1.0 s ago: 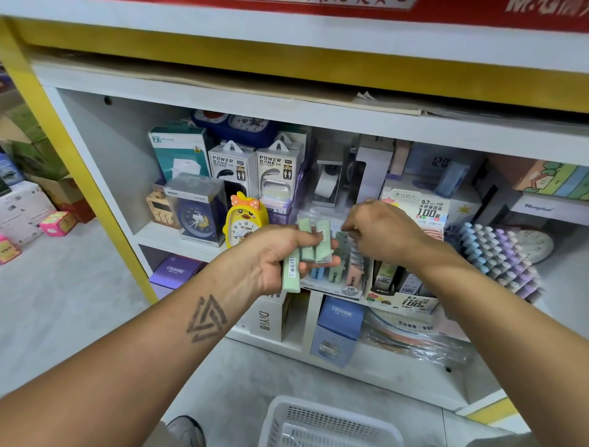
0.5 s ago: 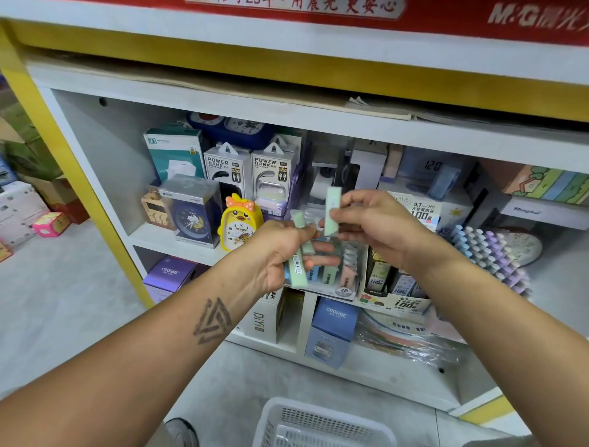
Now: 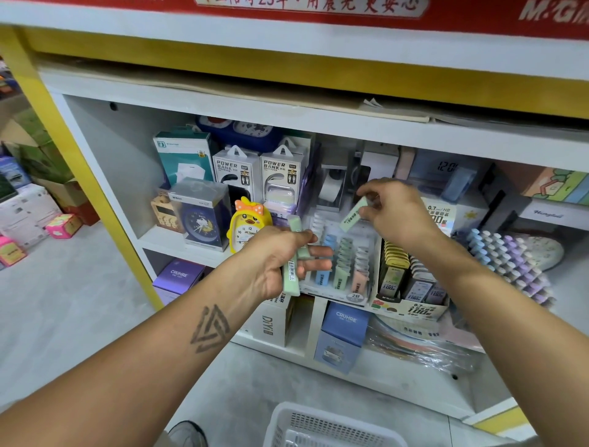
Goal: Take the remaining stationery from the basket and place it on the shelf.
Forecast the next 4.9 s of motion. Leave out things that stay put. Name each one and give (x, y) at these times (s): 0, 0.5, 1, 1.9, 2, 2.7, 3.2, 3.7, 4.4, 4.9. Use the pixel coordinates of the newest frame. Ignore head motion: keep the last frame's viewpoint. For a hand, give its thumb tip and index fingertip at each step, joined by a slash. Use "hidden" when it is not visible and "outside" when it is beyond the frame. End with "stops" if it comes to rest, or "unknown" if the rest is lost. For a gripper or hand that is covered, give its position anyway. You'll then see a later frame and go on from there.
pale green pencil lead case: (354, 214) (348, 237) hidden hidden hidden hidden hidden hidden hidden hidden
pale green pencil lead case: (298, 236) (297, 237) (304, 249) (339, 225) (345, 221) (346, 233) hidden hidden hidden hidden
pale green pencil lead case: (291, 274) (287, 276) (289, 275) (306, 265) (311, 268) (310, 264) (313, 250) (352, 216) hidden hidden
light blue pencil lead case: hidden hidden hidden (299, 267) (303, 266) (296, 267) (298, 262) (314, 263) (308, 255) (317, 246)
left hand: (311, 238)/(315, 241) (310, 238)/(312, 242) (309, 246)/(315, 246) (310, 254)/(314, 244) (305, 261)/(312, 245) (311, 258)/(314, 247) (315, 245)/(325, 231) (320, 241)/(336, 243) (307, 245)/(313, 237) (309, 236)/(305, 226)
right hand: (361, 208)/(356, 196) (356, 226)/(340, 221) (369, 231)/(343, 218) (349, 207)/(348, 207) (352, 204)/(352, 207) (362, 223)/(343, 217) (347, 218)/(334, 216) (371, 199)/(368, 197) (373, 221)/(356, 218) (341, 216)/(332, 215)

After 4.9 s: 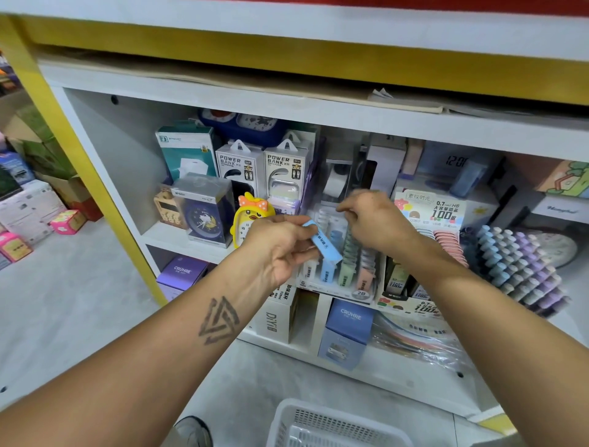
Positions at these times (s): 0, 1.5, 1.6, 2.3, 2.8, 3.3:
light blue pencil lead case: (323, 242) (335, 232) (335, 232) hidden hidden hidden
left hand: (315, 232)/(310, 222) (331, 271)/(333, 235) (331, 272)/(334, 236) (369, 263)/(361, 234) (424, 237)/(415, 203) (468, 264)/(447, 229)
right hand: (347, 211)/(338, 211) (343, 221)/(342, 221) (347, 225)/(341, 225) (399, 219)/(400, 200) (444, 229)/(452, 199) (484, 267)/(508, 232)

